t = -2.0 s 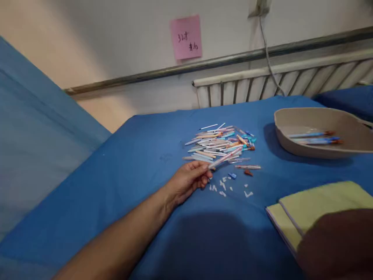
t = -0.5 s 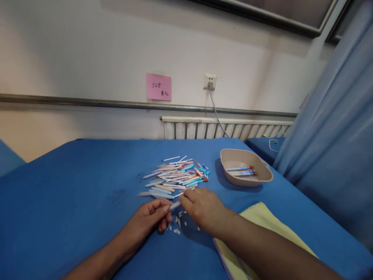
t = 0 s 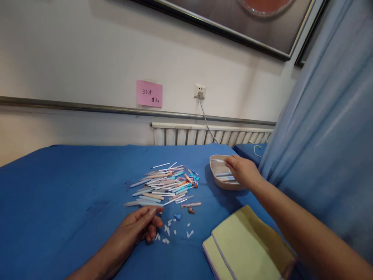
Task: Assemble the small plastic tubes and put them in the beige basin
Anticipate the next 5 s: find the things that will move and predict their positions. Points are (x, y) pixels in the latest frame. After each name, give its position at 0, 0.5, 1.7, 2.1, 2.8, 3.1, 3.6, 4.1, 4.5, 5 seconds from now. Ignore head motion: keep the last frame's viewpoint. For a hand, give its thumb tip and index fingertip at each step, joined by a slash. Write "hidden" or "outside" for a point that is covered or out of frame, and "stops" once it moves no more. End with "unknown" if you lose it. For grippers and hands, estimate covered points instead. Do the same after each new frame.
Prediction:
assembled translucent pink pen: (223, 161) (225, 171) hidden hidden hidden hidden hidden hidden hidden hidden
translucent grey pen barrel: (134, 204) (134, 204) (134, 204) (134, 204) (134, 204) (134, 204) (139, 235) (138, 217) (135, 215) (132, 213)
thin white pen refill: (174, 199) (174, 199) (174, 199) (174, 199) (174, 207) (175, 207) (173, 201) (175, 201) (172, 207) (183, 200)
left hand: (159, 209)/(164, 209) (161, 214)/(163, 214) (142, 203)/(142, 200) (141, 206)/(143, 205) (148, 215)/(155, 211) (135, 214)/(142, 210) (136, 237)/(141, 228) (143, 219)/(145, 219) (145, 216)/(146, 215) (144, 213)/(143, 214)
right hand: (226, 166)/(224, 164) (229, 169)/(228, 170) (186, 204)/(183, 203) (184, 204)/(179, 203) (180, 206)/(177, 206) (181, 205)/(178, 205) (180, 202)/(176, 200) (181, 202)/(176, 202) (178, 208)/(173, 208) (182, 199)/(179, 201)

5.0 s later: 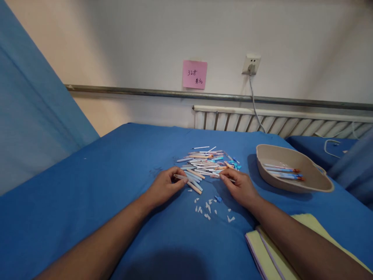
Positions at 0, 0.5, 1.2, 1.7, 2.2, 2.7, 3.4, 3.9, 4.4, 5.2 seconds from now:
translucent grey pen barrel: (181, 177) (181, 174) hidden hidden hidden hidden hidden (180, 171) (182, 170) (194, 182)
thin white pen refill: (225, 178) (226, 177) (223, 176) (216, 176) (211, 174) (205, 173) hidden hidden (201, 179) (218, 184)
left hand: (189, 180)/(187, 180) (181, 168)/(181, 168) (194, 181)/(198, 176) (189, 173)/(192, 173) (188, 173)/(189, 176) (189, 172)/(190, 176) (180, 166)/(181, 169) (182, 167)/(183, 171) (185, 169)/(188, 172) (196, 186)/(199, 182)
right hand: (223, 177)/(219, 178) (222, 176)/(220, 179) (220, 176)/(218, 179) (216, 176)/(213, 177) (212, 175)/(210, 176) (206, 174)/(204, 175) (199, 173)/(198, 174) (198, 173)/(198, 174) (205, 180)/(203, 183) (223, 186)/(218, 188)

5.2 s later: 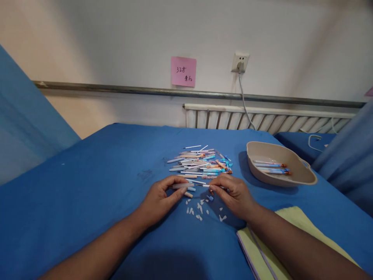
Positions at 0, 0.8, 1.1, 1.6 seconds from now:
left hand: (186, 190)/(189, 185) (188, 192)/(190, 187) (189, 194)/(192, 189) (192, 192)/(194, 192)
right hand: (213, 188)/(209, 190) (212, 189)/(209, 191) (212, 191)/(208, 192) (214, 185)/(208, 180)

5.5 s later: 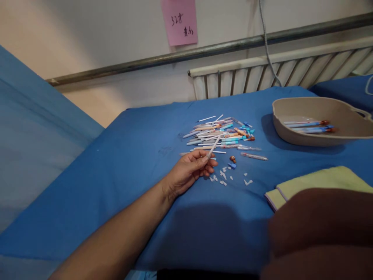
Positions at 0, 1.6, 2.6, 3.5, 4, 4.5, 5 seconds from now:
translucent grey pen barrel: (208, 156) (201, 153) (198, 157) (205, 159) (205, 160) (208, 162) (203, 158)
thin white pen refill: (214, 145) (207, 143) (204, 144) (215, 152) (215, 157) hidden hidden
clear pink patterned pen tube: (254, 156) (254, 156) (236, 147) (234, 142) (228, 151) (227, 154) (223, 155)
left hand: (210, 158)/(213, 158) (203, 154)/(208, 154) (202, 152)/(207, 153) (210, 159)/(211, 160) (212, 161)/(214, 161) (212, 163)/(214, 165) (209, 158)/(211, 153)

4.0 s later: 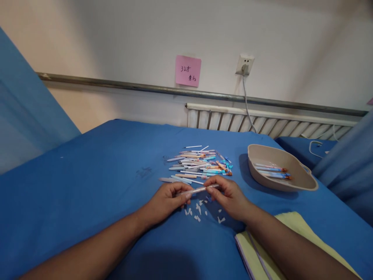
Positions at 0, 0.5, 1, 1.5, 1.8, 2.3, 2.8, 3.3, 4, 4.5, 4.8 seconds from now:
translucent grey pen barrel: (187, 193) (190, 195) (186, 191) (187, 188) (188, 189) (187, 190) (186, 187) (187, 187) (186, 187) (259, 161) (257, 161)
clear pink patterned pen tube: (210, 187) (209, 189) (205, 190) (204, 188) (204, 188) (205, 188) (206, 187) (205, 186) (202, 185) (280, 163) (275, 163)
left hand: (193, 195)/(195, 195) (193, 197)/(195, 199) (192, 192)/(194, 186) (190, 187)/(191, 190) (189, 185)/(190, 187) (191, 191)/(188, 189) (190, 193)/(190, 187) (188, 186)/(187, 189) (190, 191)/(188, 182) (189, 187)/(189, 185) (188, 185)/(188, 184)
right hand: (208, 189)/(204, 188) (208, 194)/(208, 192) (207, 189)/(209, 195) (208, 188)/(209, 192) (208, 189)/(209, 193) (209, 189)/(208, 191) (209, 189)/(207, 189) (210, 188)/(208, 187) (205, 190)/(201, 185) (280, 166)/(279, 167) (279, 176)/(277, 176)

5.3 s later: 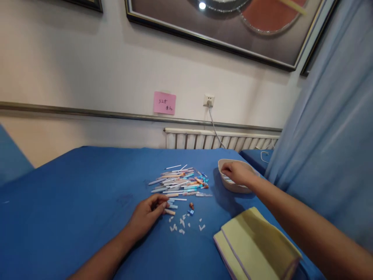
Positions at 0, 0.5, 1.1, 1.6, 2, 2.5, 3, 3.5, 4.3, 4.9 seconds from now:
thin white pen refill: (178, 199) (178, 199) (177, 201) (183, 196) (196, 183) (194, 184) (192, 186) (190, 187) (194, 187) (193, 185)
peach pen barrel: (169, 212) (169, 212) (169, 212) (169, 212) (169, 212) (169, 212) (169, 212) (169, 212) (170, 216) (169, 200)
left hand: (169, 203)/(169, 201) (158, 198)/(157, 196) (160, 198)/(160, 197) (151, 194)/(151, 192) (157, 198)/(158, 198) (160, 200)/(162, 199) (160, 201)/(162, 200) (161, 202)/(164, 200) (167, 215)/(166, 215) (166, 203)/(166, 207)
right hand: (224, 173)/(223, 176) (195, 197)/(195, 200) (185, 204)/(182, 202) (192, 201)/(189, 201) (198, 181)/(198, 185) (195, 184)/(194, 187) (192, 186)/(191, 189) (191, 189)/(189, 191) (195, 185)/(196, 188) (197, 185)/(196, 189)

